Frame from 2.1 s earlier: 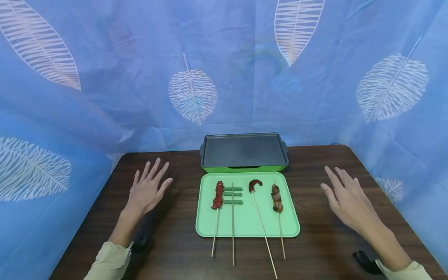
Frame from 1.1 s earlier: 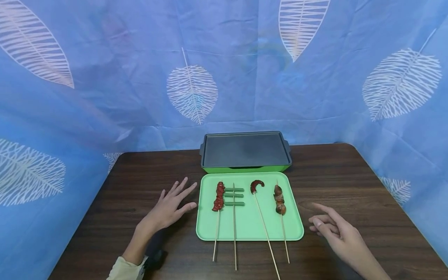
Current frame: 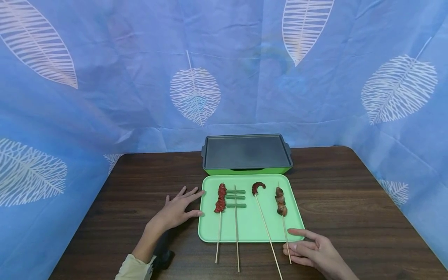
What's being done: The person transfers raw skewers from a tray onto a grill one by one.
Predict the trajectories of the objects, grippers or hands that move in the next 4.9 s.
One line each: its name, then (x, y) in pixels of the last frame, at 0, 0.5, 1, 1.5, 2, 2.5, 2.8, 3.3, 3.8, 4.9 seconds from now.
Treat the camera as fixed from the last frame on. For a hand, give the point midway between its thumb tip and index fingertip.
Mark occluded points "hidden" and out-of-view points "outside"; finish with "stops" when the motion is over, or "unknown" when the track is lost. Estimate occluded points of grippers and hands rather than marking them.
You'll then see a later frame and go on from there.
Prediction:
brown meat skewer: (282, 210) (283, 208) (278, 198) (269, 185) (257, 174) (245, 167) (235, 163) (224, 152) (221, 152) (219, 156)
right hand: (293, 238) (293, 239) (291, 232) (281, 216) (270, 205) (254, 196) (242, 191) (230, 178) (226, 175) (236, 184)

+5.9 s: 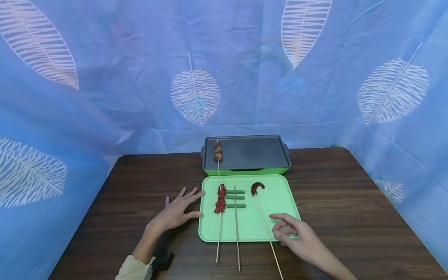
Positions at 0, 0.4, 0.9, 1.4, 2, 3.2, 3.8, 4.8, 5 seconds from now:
curled octopus tentacle skewer: (255, 194) (255, 194) (256, 193) (252, 188) (245, 163) (230, 144) stops
right hand: (278, 225) (281, 239) (277, 244) (275, 243) (264, 216) (241, 186) (238, 179) (255, 187) (260, 194)

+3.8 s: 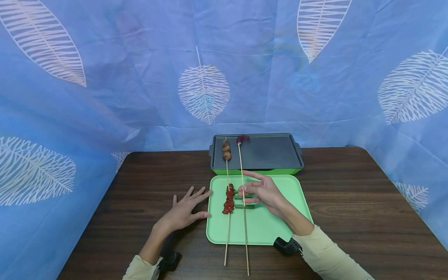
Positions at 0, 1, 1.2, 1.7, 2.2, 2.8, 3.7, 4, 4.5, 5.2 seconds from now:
green bean skewer: (244, 207) (244, 207) (244, 207) (244, 207) (244, 207) (244, 207) (248, 205) (258, 202) (262, 182) (268, 165)
right hand: (247, 180) (265, 189) (271, 197) (279, 220) (275, 241) (258, 242) (257, 237) (266, 236) (271, 218) (277, 197)

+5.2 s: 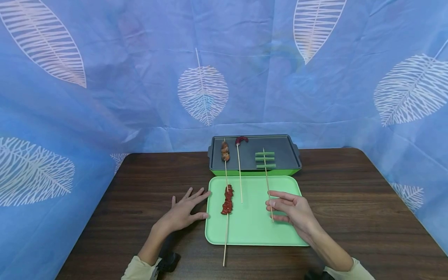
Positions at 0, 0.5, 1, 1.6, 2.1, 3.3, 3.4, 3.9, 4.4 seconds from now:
green bean skewer: (266, 166) (265, 153) (261, 150) stops
right hand: (275, 197) (273, 182) (271, 174) (275, 175) (284, 194) (249, 233) (246, 233) (237, 231) (236, 229)

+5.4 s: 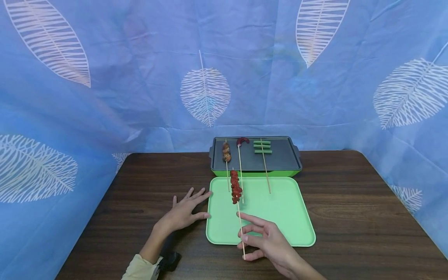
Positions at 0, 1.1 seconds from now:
red meat skewer: (237, 195) (279, 174)
right hand: (244, 224) (290, 202)

